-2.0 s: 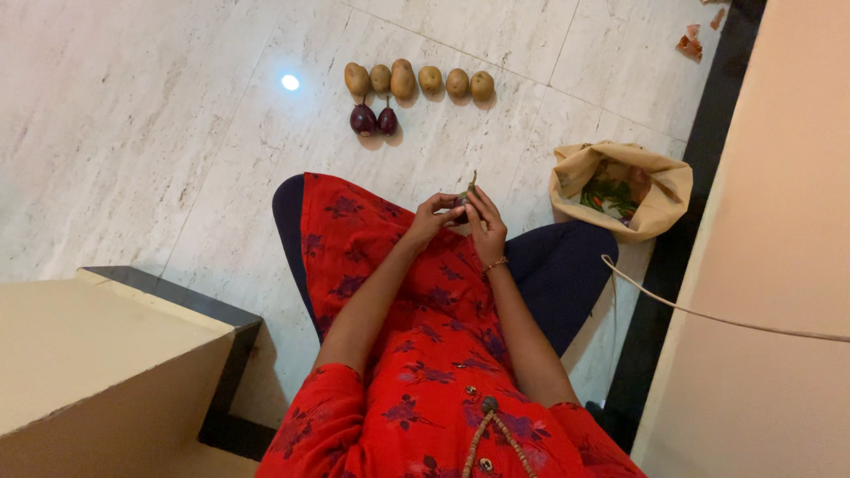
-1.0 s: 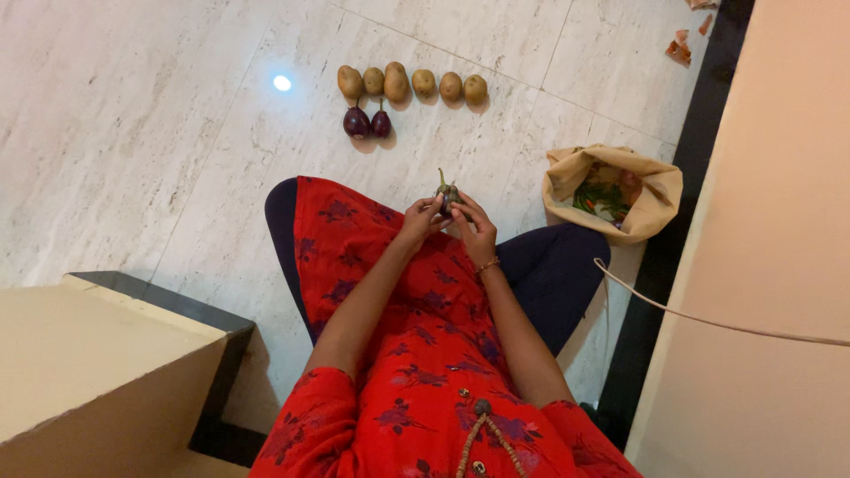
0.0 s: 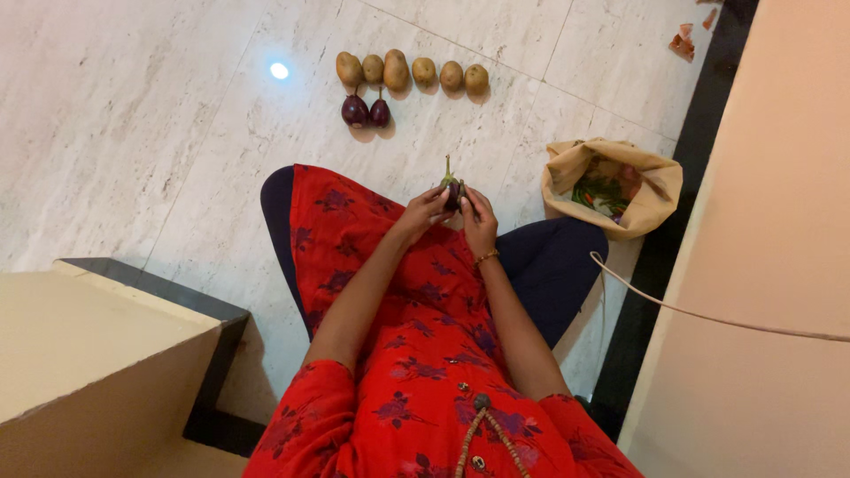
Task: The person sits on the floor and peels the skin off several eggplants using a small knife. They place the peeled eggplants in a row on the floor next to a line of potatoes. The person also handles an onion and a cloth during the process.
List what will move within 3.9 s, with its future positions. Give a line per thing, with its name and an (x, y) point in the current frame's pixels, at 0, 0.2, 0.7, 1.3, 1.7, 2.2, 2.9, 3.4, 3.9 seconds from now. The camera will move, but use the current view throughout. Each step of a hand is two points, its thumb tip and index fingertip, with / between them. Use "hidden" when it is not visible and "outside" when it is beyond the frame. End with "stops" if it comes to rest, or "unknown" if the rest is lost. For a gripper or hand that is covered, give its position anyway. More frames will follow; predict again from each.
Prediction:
small round purple eggplant: (450, 195) (449, 197) (457, 210) (457, 208) (448, 206) (444, 198) (453, 209) stops
left hand: (444, 193)/(451, 188) (445, 197)/(450, 190) (454, 208)/(460, 200) (454, 204)/(457, 195) (448, 199)/(444, 194) (441, 193)/(443, 190) (448, 203)/(451, 195) (445, 200)/(448, 192) (452, 208)/(455, 194)

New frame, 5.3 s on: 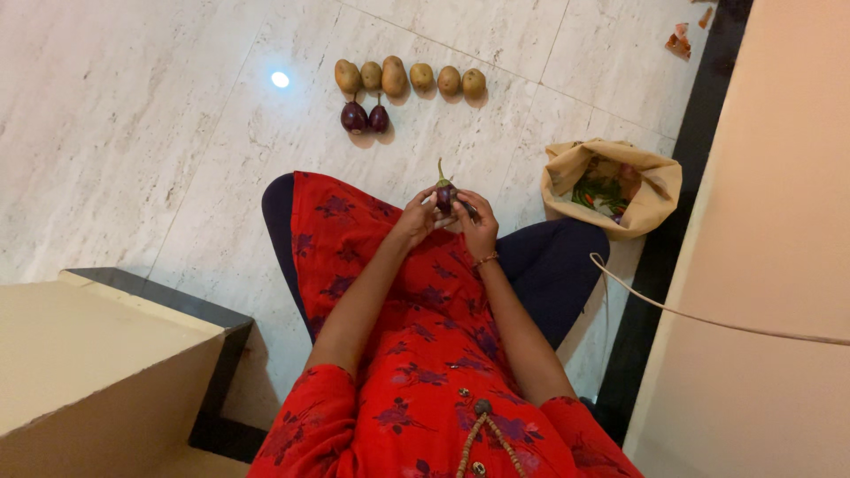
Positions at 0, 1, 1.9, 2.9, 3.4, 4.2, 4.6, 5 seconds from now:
small round purple eggplant: (445, 198) (456, 207) (446, 198) (453, 202) (460, 208) (446, 197) (449, 193) (456, 201)
left hand: (434, 193)/(441, 188) (448, 206)/(451, 196) (436, 190)/(448, 195) (447, 199)/(453, 192) (451, 205)/(455, 190) (434, 188)/(454, 194) (434, 188)/(457, 193) (447, 199)/(457, 187)
right hand: (457, 206)/(460, 195) (473, 197)/(470, 193) (453, 211)/(457, 201) (466, 207)/(467, 196) (476, 200)/(474, 191) (456, 212)/(462, 199) (458, 214)/(467, 203) (476, 206)/(478, 193)

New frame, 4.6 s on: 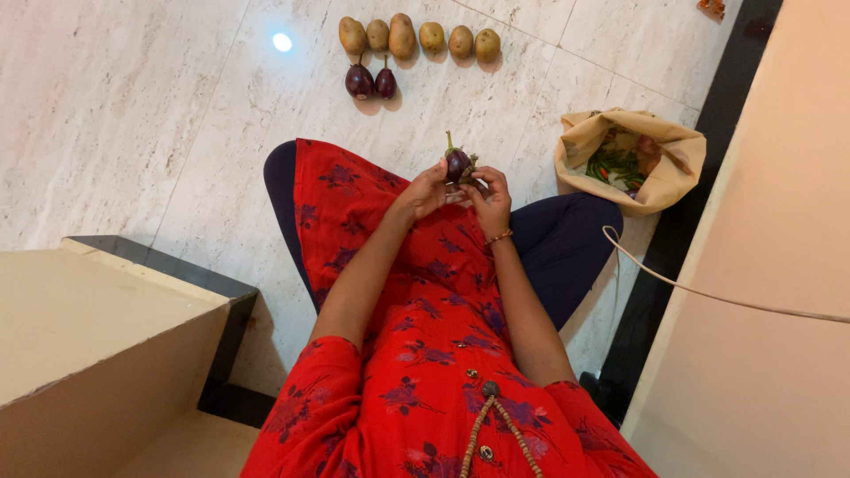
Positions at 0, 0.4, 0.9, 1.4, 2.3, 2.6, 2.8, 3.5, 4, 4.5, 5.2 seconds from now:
small round purple eggplant: (456, 165) (464, 172) (457, 180) (457, 189) (465, 196) (462, 195) (462, 196) (450, 178) (431, 113) (415, 80) (412, 84)
small dark checked cloth: (471, 175) (480, 171) (474, 172) (470, 172) (483, 179) (481, 180) (484, 181) (489, 179) (484, 183) (479, 182) (476, 183)
left hand: (440, 159)/(464, 165) (454, 170)/(464, 158) (464, 193)/(464, 168) (465, 207)/(468, 183) (459, 181)/(472, 204) (475, 202)/(462, 189) (469, 200)/(464, 196) (457, 180)/(450, 165) (439, 131)/(424, 106) (418, 83)/(401, 59) (418, 92)/(415, 66)
right hand: (465, 186)/(474, 175) (484, 178)/(486, 164) (483, 176)/(485, 164) (470, 179)/(474, 167) (490, 177)/(489, 172) (487, 178)/(487, 172) (488, 178)/(491, 169) (496, 175)/(496, 169) (489, 179)/(489, 173) (485, 178)/(485, 173) (482, 178)/(480, 173)

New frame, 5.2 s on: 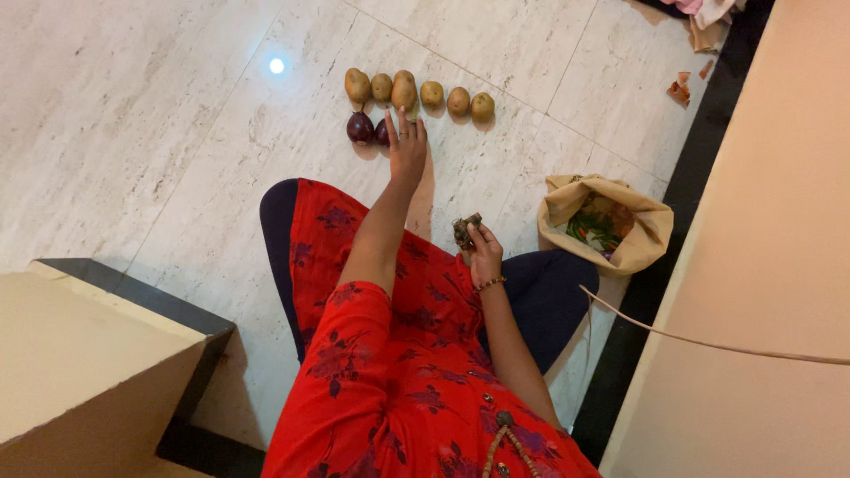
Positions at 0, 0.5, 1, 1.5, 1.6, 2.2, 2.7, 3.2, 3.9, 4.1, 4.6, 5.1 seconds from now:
oval purple eggplant: hidden hidden hidden hidden hidden hidden hidden (618, 226) (483, 188) (440, 207) (448, 214) (444, 215)
small dark checked cloth: (466, 231) (467, 231) (469, 231) (472, 232) (472, 233) (476, 231) (473, 230) (478, 234) (487, 225) (481, 222) (464, 222) (456, 228)
left hand: (417, 141)/(417, 118) (415, 142)/(419, 117) (424, 146)/(434, 120) (512, 174)/(517, 170) (543, 192)/(550, 186) (624, 273)/(641, 264) (614, 246)/(613, 248) (626, 220)/(616, 218) (456, 161)/(462, 170) (419, 177)/(426, 184) (429, 194)/(436, 198) (436, 213)/(438, 201)
right hand: (471, 227)/(470, 221) (472, 228)/(471, 222) (474, 226)/(472, 220) (478, 226)/(476, 220) (479, 225)/(474, 220) (482, 224)/(478, 219) (480, 226)/(475, 220) (484, 224)/(481, 218) (505, 223)/(492, 214) (497, 221)/(486, 210) (469, 224)/(470, 210) (464, 231)/(465, 216)

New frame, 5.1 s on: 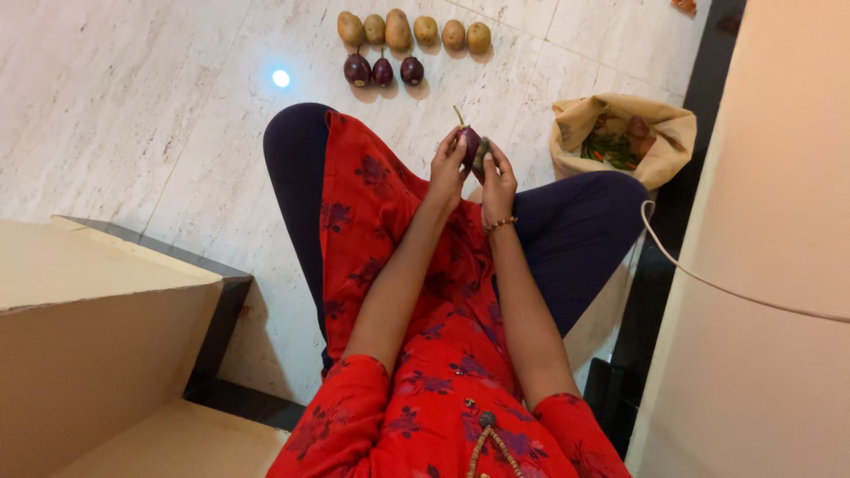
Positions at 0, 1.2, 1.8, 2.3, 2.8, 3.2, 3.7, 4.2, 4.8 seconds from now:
oval purple eggplant: (467, 145) (480, 152) (481, 149) (476, 145) (482, 144) (483, 145) (481, 147) (484, 139) (481, 137)
small dark checked cloth: (481, 157) (500, 138) (501, 137) (504, 133) (507, 135) (507, 137) (506, 134) (498, 130) (495, 130)
left hand: (459, 142)/(459, 133) (488, 156)/(474, 137) (487, 152)/(478, 144) (453, 121)/(479, 153) (494, 150)/(483, 147) (480, 126)/(475, 142) (491, 144)/(484, 146) (476, 125)/(481, 138) (473, 125)/(479, 127)
right hand: (489, 158)/(490, 144) (502, 130)/(497, 129) (504, 128)/(500, 127) (507, 124)/(502, 123) (511, 125)/(507, 128) (510, 125)/(504, 129) (515, 123)/(506, 130) (500, 127)/(512, 118) (500, 133)/(502, 121)

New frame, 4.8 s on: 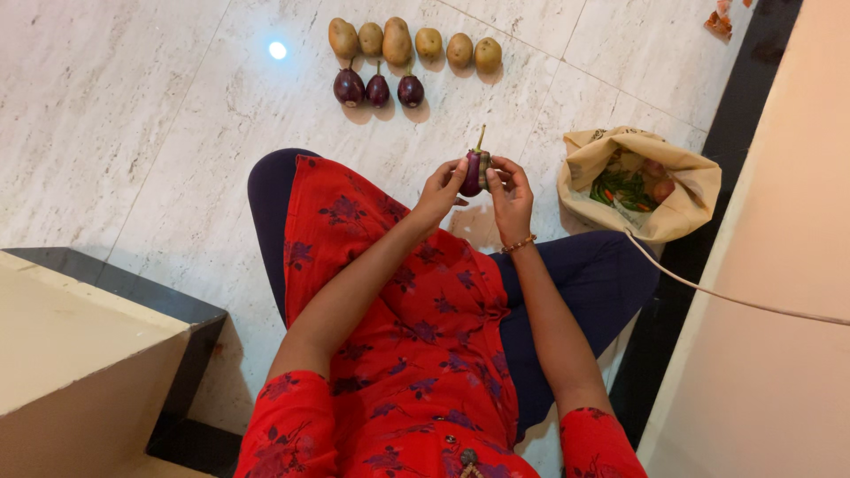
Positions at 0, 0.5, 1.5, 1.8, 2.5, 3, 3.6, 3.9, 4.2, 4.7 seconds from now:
left hand: (462, 163)/(469, 162) (472, 171)/(471, 160) (446, 155)/(458, 157) (448, 152)/(467, 156) (477, 174)/(477, 155) (480, 184)/(483, 159) (463, 162)/(463, 136) (451, 151)/(465, 158) (452, 146)/(464, 160) (478, 173)/(480, 159)
right hand: (491, 174)/(493, 160) (490, 175)/(495, 161) (475, 183)/(487, 166) (487, 178)/(494, 161) (493, 174)/(496, 160) (509, 166)/(499, 159) (484, 176)/(491, 159) (471, 185)/(481, 165) (474, 183)/(481, 164) (492, 173)/(493, 157)

